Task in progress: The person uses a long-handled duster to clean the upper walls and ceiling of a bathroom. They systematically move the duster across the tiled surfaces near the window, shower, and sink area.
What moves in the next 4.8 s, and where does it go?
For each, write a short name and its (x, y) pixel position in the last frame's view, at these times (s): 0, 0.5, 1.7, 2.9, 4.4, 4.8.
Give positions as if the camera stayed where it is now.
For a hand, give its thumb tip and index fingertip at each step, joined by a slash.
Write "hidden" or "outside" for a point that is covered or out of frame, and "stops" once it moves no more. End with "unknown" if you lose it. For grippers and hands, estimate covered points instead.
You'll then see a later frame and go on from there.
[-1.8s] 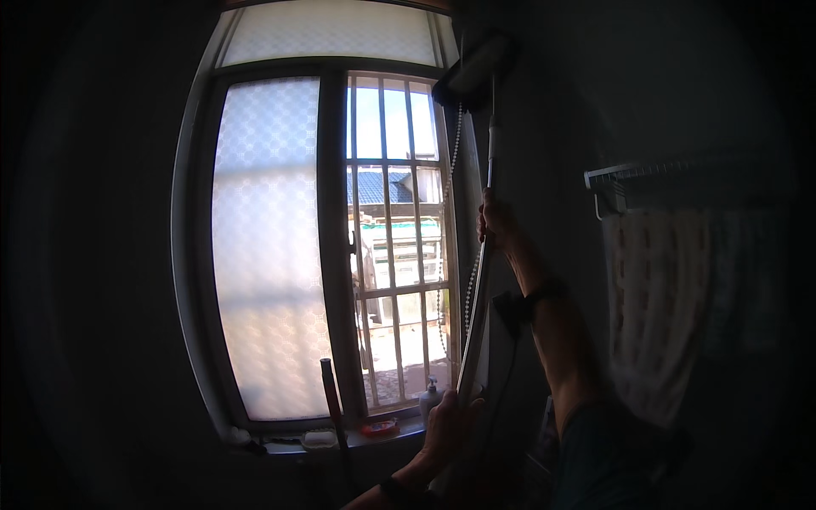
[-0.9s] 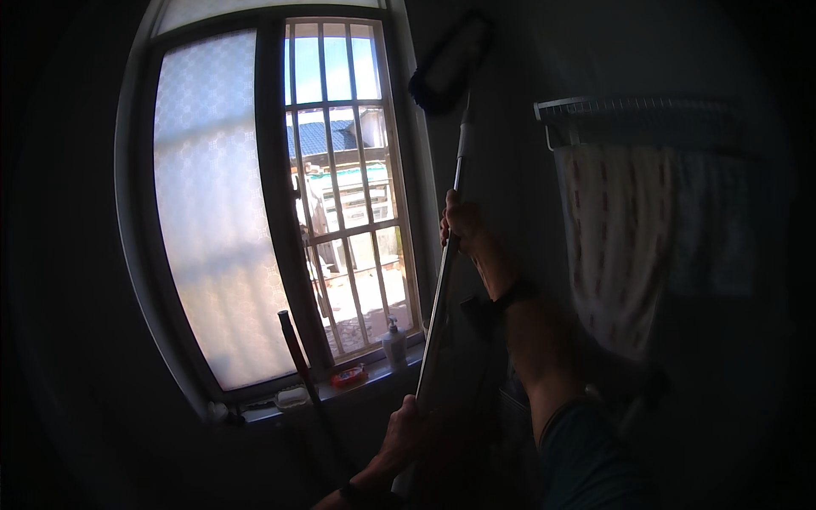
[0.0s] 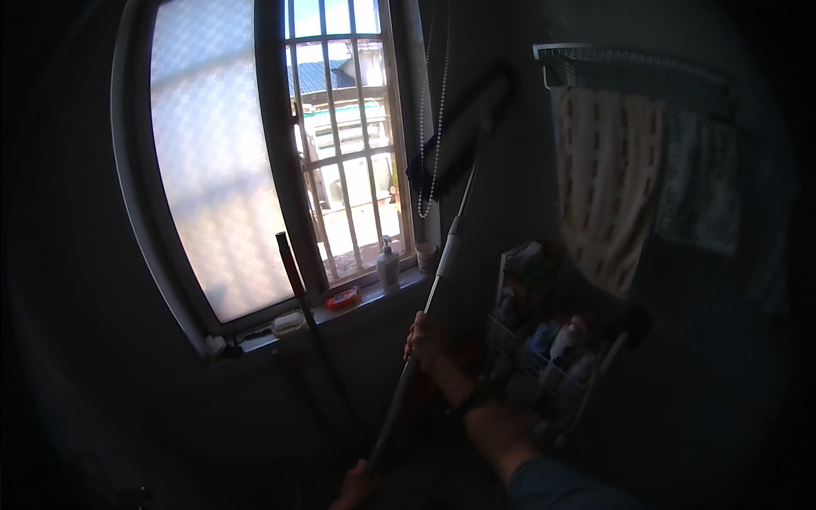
long-handled blue flat duster mop: (446, 258) (434, 315) (426, 385) (410, 400) (418, 438) (428, 436)
left hand: (373, 469)/(369, 471) (351, 502)/(349, 499) outside outside outside outside
right hand: (417, 312)/(411, 329) (400, 368)/(394, 384) (392, 422)/(385, 438) (370, 447)/(364, 460) (392, 484)/(384, 493) (404, 471)/(399, 478)

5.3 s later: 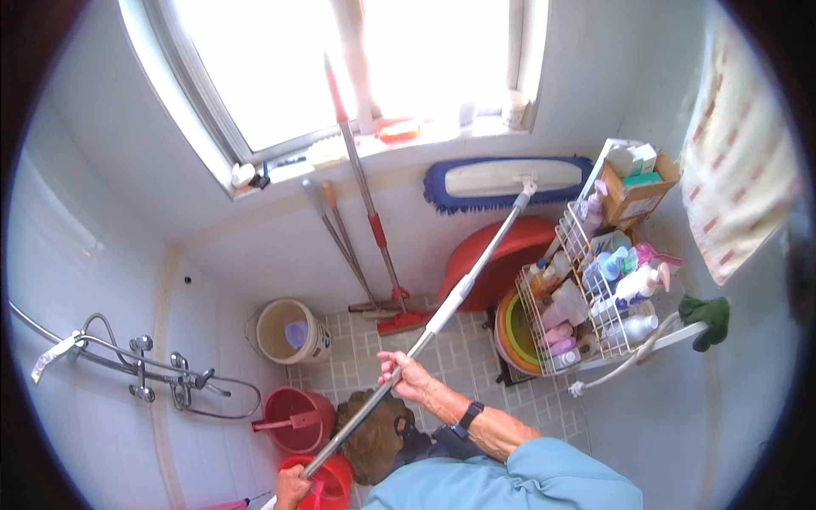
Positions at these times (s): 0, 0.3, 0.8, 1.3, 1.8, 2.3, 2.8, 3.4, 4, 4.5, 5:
long-handled blue flat duster mop: (446, 310) (473, 296) (509, 228) (504, 225) (507, 212) (529, 120) (524, 83) outside outside (172, 51) (148, 134)
white pump bottle: (467, 116) (467, 116) (459, 119) (449, 130) stops
left hand: (306, 479)/(302, 480) (322, 476)/(319, 476) (336, 450)/(334, 449) (334, 440)/(335, 443) (355, 426)/(351, 426) (399, 394)/(388, 393) (406, 394)/(396, 391) (437, 278)/(418, 280) (451, 238)/(433, 243) (421, 297)/(416, 304) (384, 283)/(394, 287)
right hand: (390, 354)/(379, 356) (413, 345)/(400, 345) (440, 289)/(422, 285) (449, 274)/(427, 275) (452, 268)/(438, 273) (472, 211)/(451, 216) (460, 209)/(430, 215) outside (433, 362)/(410, 346) (428, 353)/(421, 347) (455, 366)/(442, 363)

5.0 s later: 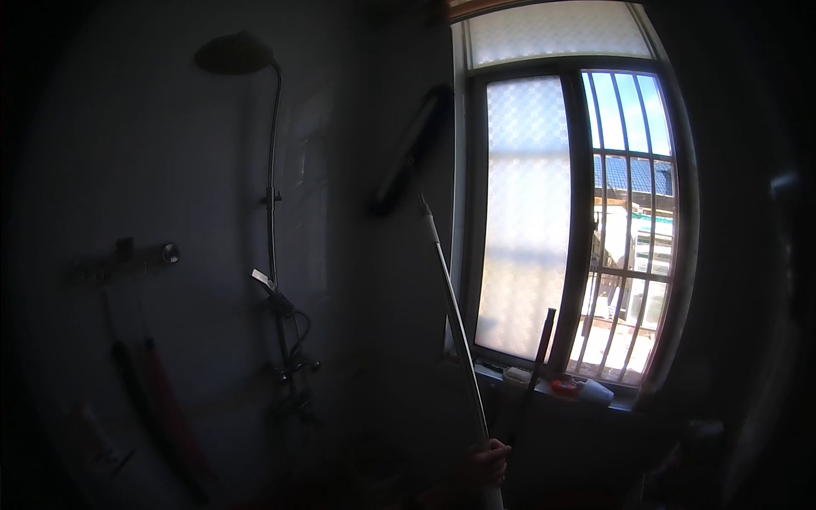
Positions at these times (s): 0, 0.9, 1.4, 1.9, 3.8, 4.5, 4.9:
long-handled blue flat duster mop: (450, 293) (428, 168) (431, 158) (432, 157) (464, 227) (466, 198) (464, 173)
left hand: (500, 445)/(502, 451) (459, 187)/(457, 202) (463, 191)/(460, 201) (467, 213)/(463, 212) (496, 357)/(496, 361) (499, 326)/(494, 323) (500, 278)/(495, 279)
right hand: outside (461, 267)/(465, 247) (466, 257)/(468, 248) (456, 277)/(466, 266) (503, 427)/(503, 412) (487, 418)/(500, 394) (490, 368)/(501, 341)

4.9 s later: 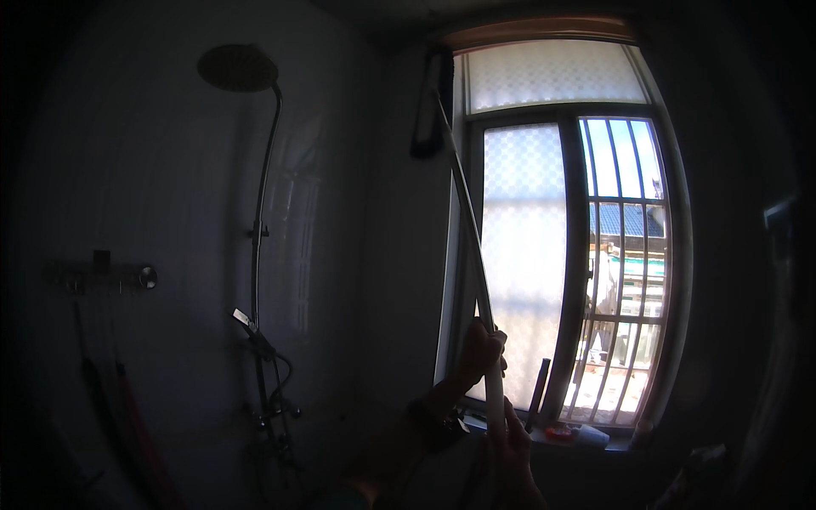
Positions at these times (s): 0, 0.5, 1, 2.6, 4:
long-handled blue flat duster mop: (468, 223) (465, 253) (465, 305) (398, 362) (398, 490)
left hand: (501, 332)/(496, 333) (502, 390)/(493, 386) (503, 500)/(499, 499) (424, 420)/(420, 422) outside
right hand: (492, 424)/(503, 396) (492, 469)/(502, 445) outside outside unknown

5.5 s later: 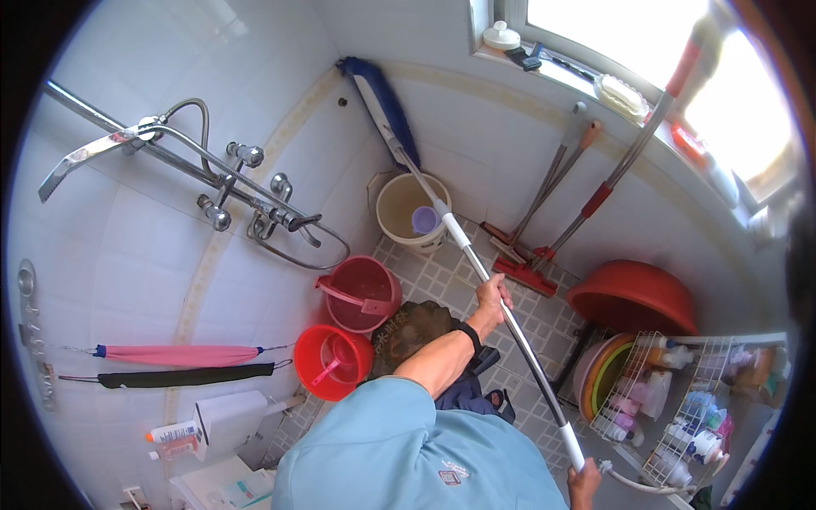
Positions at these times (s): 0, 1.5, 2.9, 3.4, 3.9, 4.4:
long-handled blue flat duster mop: (469, 252) (503, 259) hidden hidden outside (310, 43)
left hand: (500, 272)/(497, 287) (547, 325)/(539, 335) unknown
right hand: (571, 469)/(583, 467) (560, 500)/(568, 501) (354, 173)/(379, 193) (431, 203)/(447, 217) (546, 285)/(549, 291) (561, 348)/(564, 345)

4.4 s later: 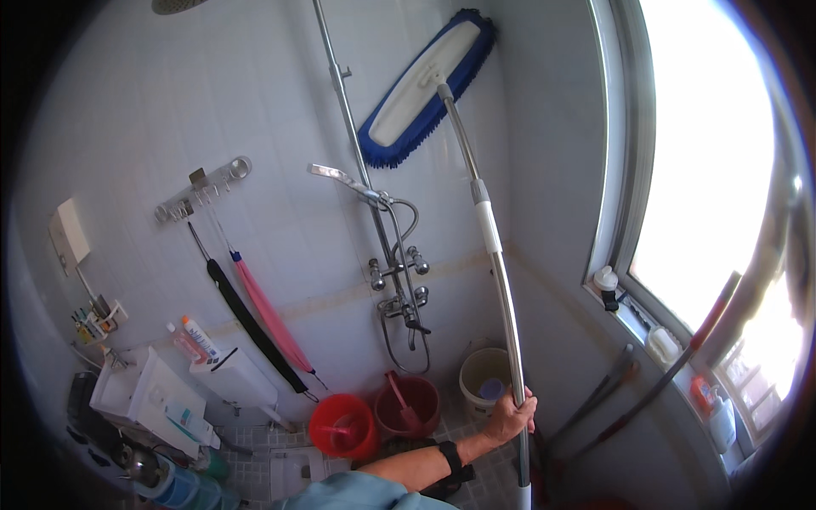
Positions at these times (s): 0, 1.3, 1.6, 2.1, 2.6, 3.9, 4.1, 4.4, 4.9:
long-handled blue flat duster mop: (490, 229) (515, 287) (532, 274) (534, 266) (519, 325) (503, 382) (510, 364) (525, 227) (519, 65)
left hand: (534, 400)/(530, 394) (531, 328)/(526, 324) (557, 314)/(549, 310) (558, 306)/(553, 300) (535, 365)/(532, 358) (521, 419)/(518, 420) (526, 401)/(523, 404) (550, 265)/(545, 273) (551, 95)/(546, 102)
right hand: outside outside outside outside outside outside outside outside (566, 364)/(569, 366)

